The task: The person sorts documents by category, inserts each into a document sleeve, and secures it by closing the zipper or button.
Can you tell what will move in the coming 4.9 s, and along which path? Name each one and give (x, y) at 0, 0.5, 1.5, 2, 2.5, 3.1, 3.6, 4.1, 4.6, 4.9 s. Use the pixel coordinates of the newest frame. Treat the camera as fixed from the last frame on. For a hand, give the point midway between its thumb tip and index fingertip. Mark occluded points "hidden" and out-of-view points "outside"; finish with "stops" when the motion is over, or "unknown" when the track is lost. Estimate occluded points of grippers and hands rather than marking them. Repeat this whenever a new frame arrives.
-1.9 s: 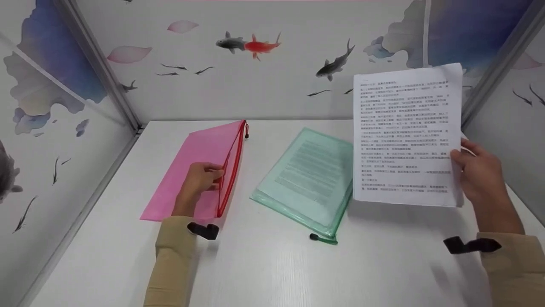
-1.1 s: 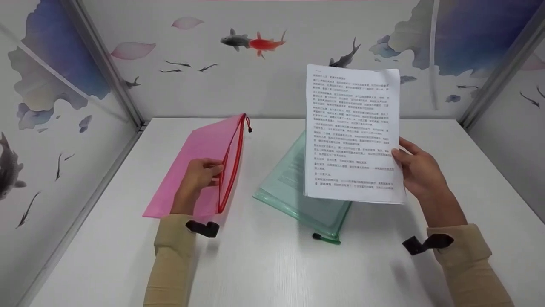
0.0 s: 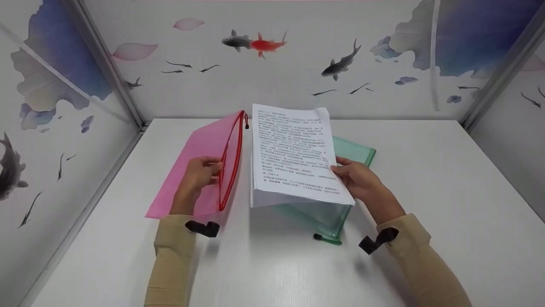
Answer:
stack of printed white papers: (296, 153) (279, 155) (273, 162) (271, 168) (272, 160) (272, 159) (265, 162) (264, 163) (262, 161) (259, 160)
right hand: (334, 162) (318, 162) (312, 165) (310, 165) (313, 161) (313, 157) (306, 159) (304, 161) stops

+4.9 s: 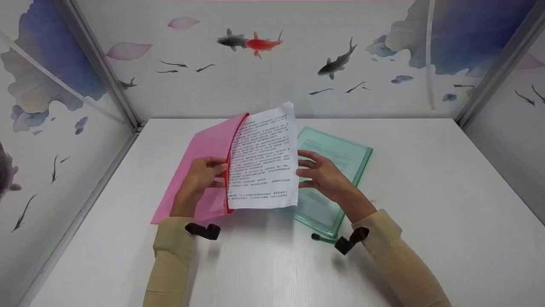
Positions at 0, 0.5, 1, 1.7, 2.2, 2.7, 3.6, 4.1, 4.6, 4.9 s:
pink zipper document sleeve: (200, 166) (201, 166) (201, 165) (203, 165) (207, 165) (211, 165) stops
stack of printed white papers: (256, 160) (251, 161) (242, 162) (237, 162) (237, 163) (240, 162) (239, 161) (242, 161) (237, 164) (237, 165)
right hand: (299, 161) (293, 163) (281, 162) (268, 161) (256, 161) (248, 166) (242, 169) (247, 169) (257, 161) (262, 149)

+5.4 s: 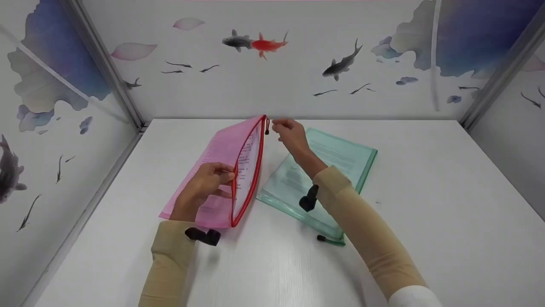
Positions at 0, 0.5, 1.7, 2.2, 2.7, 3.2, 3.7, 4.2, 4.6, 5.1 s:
pink zipper document sleeve: (217, 170) (217, 170) (222, 174) (225, 170) (228, 168) stops
stack of printed white papers: (244, 167) (241, 167) (226, 172) (226, 170) (228, 168) stops
left hand: (240, 174) (239, 174) (251, 188) (255, 189) (275, 149) (280, 137) (277, 138) (275, 143) (271, 149) (268, 163)
right hand: (277, 126) (269, 109) (273, 119) (274, 116) (274, 113) stops

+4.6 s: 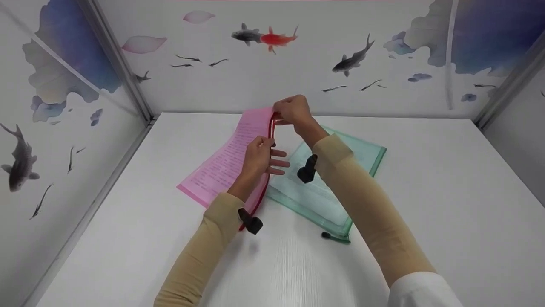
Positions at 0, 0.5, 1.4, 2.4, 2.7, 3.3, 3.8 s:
left hand: (278, 144) (275, 159) (257, 183) (244, 230) (241, 239) (238, 253) (242, 249)
right hand: (279, 107) (281, 105) (283, 102) (295, 97) (295, 97) (293, 94) (291, 110)

